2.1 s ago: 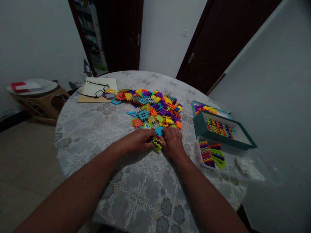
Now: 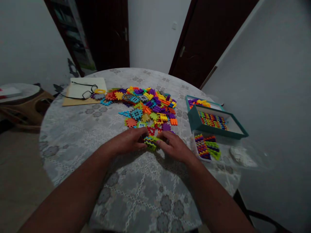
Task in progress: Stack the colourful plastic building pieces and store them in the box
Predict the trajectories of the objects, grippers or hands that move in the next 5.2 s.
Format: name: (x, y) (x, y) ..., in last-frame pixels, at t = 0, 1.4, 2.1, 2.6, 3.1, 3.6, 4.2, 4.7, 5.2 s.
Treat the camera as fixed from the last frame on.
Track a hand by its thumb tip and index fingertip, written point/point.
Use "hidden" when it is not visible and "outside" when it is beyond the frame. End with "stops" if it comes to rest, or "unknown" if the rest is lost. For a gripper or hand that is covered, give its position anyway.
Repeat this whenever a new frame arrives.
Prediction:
green-edged stack of building pieces: (151, 143) (149, 141) (148, 142) (149, 142) (150, 142) (151, 140) (152, 140) (208, 113) (205, 116)
left hand: (145, 146)/(147, 141) (145, 147)/(147, 143) (142, 144)/(148, 142) (141, 147)/(148, 143) (142, 144)/(152, 139) (146, 143)/(153, 138) (150, 146)/(157, 130) (150, 141)/(154, 125) (150, 142)/(154, 129)
right hand: (157, 141)/(157, 142) (153, 148)/(153, 146) (154, 147)/(152, 144) (154, 145)/(154, 143) (153, 147)/(149, 137) (152, 146)/(150, 137) (155, 148)/(154, 143) (211, 116)/(208, 111) (208, 122)/(208, 121)

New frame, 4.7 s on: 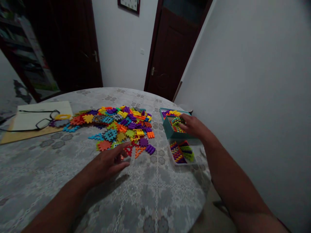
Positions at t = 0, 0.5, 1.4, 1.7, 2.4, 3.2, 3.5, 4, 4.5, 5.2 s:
purple-edged stack of building pieces: hidden hidden hidden hidden hidden (136, 155) (132, 161) (134, 161) (132, 159) (133, 157)
left hand: (127, 162)/(131, 144) (128, 164)/(132, 148) (127, 164)/(132, 153) (111, 145)/(112, 143) (113, 151)/(111, 140) (126, 164)/(131, 152) (121, 165)/(126, 155) (120, 165)/(123, 157) (122, 155)/(123, 155) (124, 155)/(126, 154)
right hand: (180, 125)/(177, 122) (180, 130)/(180, 130) (177, 133)/(177, 133) (177, 131)/(178, 132) (146, 151)/(144, 146) (137, 161)/(135, 150) (133, 169)/(132, 157) (136, 164)/(132, 156) (135, 162)/(131, 158) (136, 162)/(131, 155)

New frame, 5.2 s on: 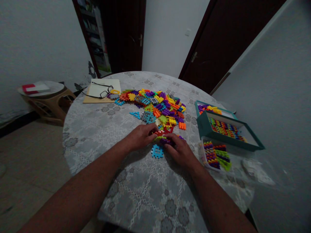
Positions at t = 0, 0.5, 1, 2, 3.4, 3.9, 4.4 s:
light blue square piece: (157, 151) (157, 151) (157, 151) (157, 151) (157, 151) (157, 154) (168, 140)
left hand: (156, 135)/(158, 135) (158, 141)/(162, 136) (157, 141)/(164, 135) (156, 139)/(162, 137) (159, 138)/(162, 135) unknown
right hand: (166, 145)/(162, 137) (164, 145)/(161, 138) (167, 142)/(163, 136) (167, 141)/(165, 138) (169, 139)/(168, 133) (157, 160)/(155, 153) (172, 137)/(168, 138)

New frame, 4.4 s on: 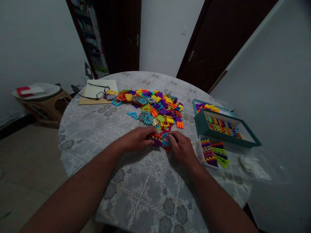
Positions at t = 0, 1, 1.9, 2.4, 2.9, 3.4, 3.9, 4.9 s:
purple-edged stack of building pieces: (156, 139) (157, 148) (158, 142) (158, 140) (158, 142) (158, 140) (159, 142) (157, 140)
left hand: (153, 143)/(157, 139) (145, 135)/(150, 127) (150, 141)/(150, 142) (152, 142)/(154, 145) (152, 145)/(159, 145) (149, 142)/(158, 137) (152, 145)/(161, 143) (154, 146)/(156, 146)
right hand: (169, 136)/(166, 137) (158, 152)/(155, 144) (160, 148)/(158, 140) (161, 146)/(159, 134) (160, 148)/(158, 134) (161, 147)/(157, 134) (160, 148)/(156, 136) (158, 146)/(159, 140)

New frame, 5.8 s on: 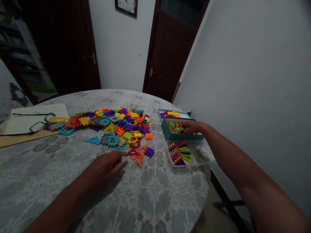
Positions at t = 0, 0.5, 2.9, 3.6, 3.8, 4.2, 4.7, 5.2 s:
left hand: (124, 162)/(128, 158) (125, 163)/(128, 159) (92, 146)/(94, 142) (105, 145)/(99, 135) (113, 145)/(104, 134) (118, 153)/(115, 143) (126, 162)/(127, 156) (142, 145)/(142, 135)
right hand: (182, 136)/(179, 132) (182, 138)/(180, 135) (182, 130)/(181, 134) (145, 161)/(142, 154) (138, 161)/(139, 150) (137, 164)/(136, 154) (136, 165)/(134, 160) (140, 159)/(137, 157)

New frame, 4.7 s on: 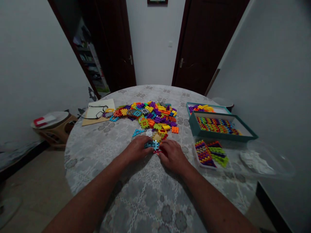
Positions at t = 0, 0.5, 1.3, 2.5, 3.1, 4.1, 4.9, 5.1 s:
left hand: (152, 148)/(154, 143) (167, 136)/(168, 126) (157, 141)/(157, 143) (150, 145)/(150, 138) (148, 145)/(152, 139) (139, 133)/(139, 130) (138, 134)/(139, 128) (137, 135)/(138, 132)
right hand: (161, 153)/(159, 148) (164, 148)/(162, 146) (164, 150)/(161, 148) (170, 148)/(168, 139) (171, 146)/(168, 141) (170, 145)/(167, 140) (205, 105)/(203, 101) (173, 129)/(171, 126)

